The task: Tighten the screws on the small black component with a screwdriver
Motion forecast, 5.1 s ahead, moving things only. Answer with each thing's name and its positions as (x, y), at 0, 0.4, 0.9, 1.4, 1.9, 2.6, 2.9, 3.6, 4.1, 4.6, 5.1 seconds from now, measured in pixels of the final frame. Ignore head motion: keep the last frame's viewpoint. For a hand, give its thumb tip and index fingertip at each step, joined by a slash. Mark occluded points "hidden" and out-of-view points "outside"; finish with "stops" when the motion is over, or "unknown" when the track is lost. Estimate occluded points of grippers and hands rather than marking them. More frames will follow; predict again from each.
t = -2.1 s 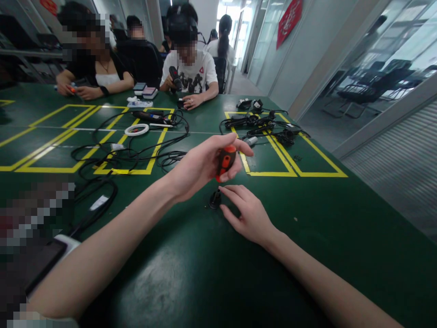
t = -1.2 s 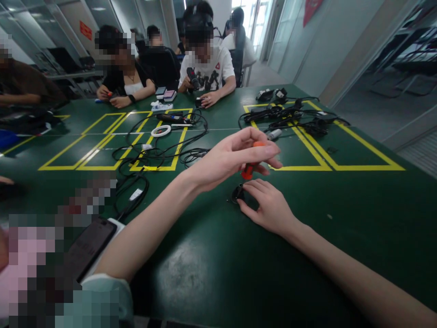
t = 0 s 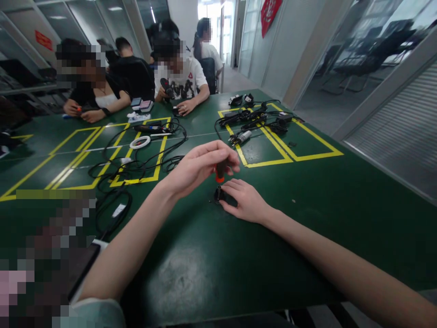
left hand: (234, 151)/(230, 162) (226, 143)/(230, 161) (230, 152)/(216, 158) (225, 154)/(224, 159) (227, 157)/(223, 162) (231, 157)/(220, 156) (224, 147)/(221, 166) (232, 156)/(223, 160) (229, 153)/(227, 162) (225, 148)/(230, 162) (228, 150)/(233, 165)

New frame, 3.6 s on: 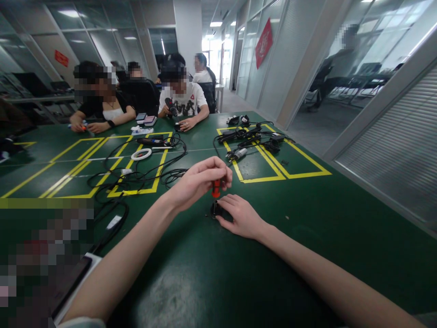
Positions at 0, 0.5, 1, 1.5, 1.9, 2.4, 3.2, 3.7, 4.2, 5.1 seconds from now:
left hand: (229, 172)/(221, 176) (226, 169)/(224, 177) (222, 164)/(227, 178) (225, 167)/(230, 181) (228, 171)/(227, 174) (228, 171)/(219, 172) (224, 168)/(225, 181) (224, 166)/(229, 181) (220, 166)/(230, 177) (237, 182)/(218, 177)

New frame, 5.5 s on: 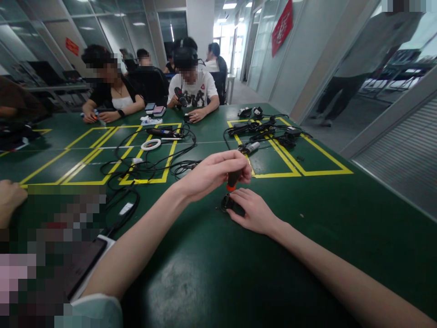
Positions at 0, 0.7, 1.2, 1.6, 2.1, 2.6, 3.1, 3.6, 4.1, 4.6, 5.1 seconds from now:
left hand: (253, 161)/(245, 173) (252, 163)/(241, 166) (246, 158)/(246, 171) (246, 157)/(241, 172) (257, 169)/(237, 168) (259, 180)/(233, 172) (246, 160)/(243, 173) (243, 155)/(249, 172) (255, 172)/(240, 169) (258, 186)/(236, 175) (253, 174)/(250, 176)

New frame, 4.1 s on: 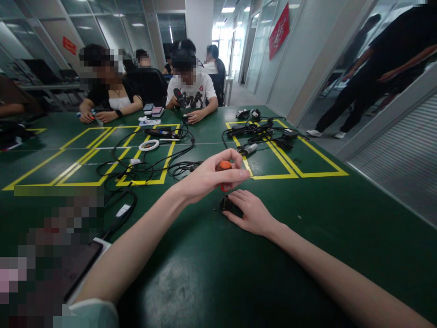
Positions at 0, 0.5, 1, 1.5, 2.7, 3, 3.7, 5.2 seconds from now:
orange and black screwdriver: (225, 181) (228, 189) (232, 186) (230, 183) (226, 185) (231, 184) (232, 185) (236, 191)
left hand: (255, 174)/(239, 170) (257, 188)/(235, 177) (252, 176)/(249, 178) (245, 163)/(253, 177) (263, 187)/(237, 180) (247, 162)/(252, 181) (253, 166)/(253, 180) (265, 184)/(254, 184)

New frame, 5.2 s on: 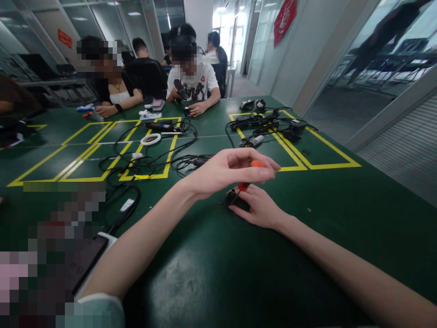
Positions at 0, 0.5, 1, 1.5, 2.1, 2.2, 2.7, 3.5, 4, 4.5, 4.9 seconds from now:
orange and black screwdriver: (246, 182) (239, 175) (234, 176) (235, 178) (234, 177) (237, 176) (236, 177) (241, 176) (240, 181) (245, 181) (242, 175)
left hand: (280, 174)/(265, 175) (263, 147)/(266, 163) (273, 155)/(255, 162) (281, 160)/(254, 162) (283, 171)/(252, 161) (276, 161)/(260, 160) (279, 163)/(249, 160) (262, 141)/(267, 167) (287, 171)/(253, 165) (280, 164)/(263, 167) (269, 143)/(268, 165)

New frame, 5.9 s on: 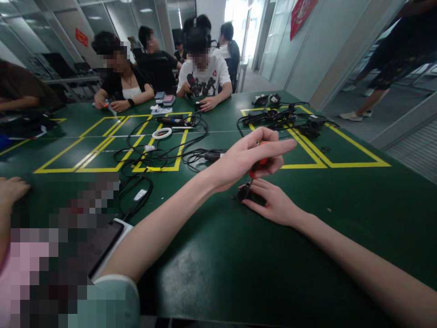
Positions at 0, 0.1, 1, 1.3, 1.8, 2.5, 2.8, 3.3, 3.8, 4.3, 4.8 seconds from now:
left hand: (305, 137)/(277, 150) (297, 127)/(289, 154) (297, 136)/(283, 148) (291, 137)/(282, 151) (297, 141)/(281, 151) (302, 136)/(284, 153) (300, 145)/(276, 150) (298, 142)/(276, 152) (292, 143)/(275, 153) (282, 132)/(274, 154) (284, 132)/(284, 153)

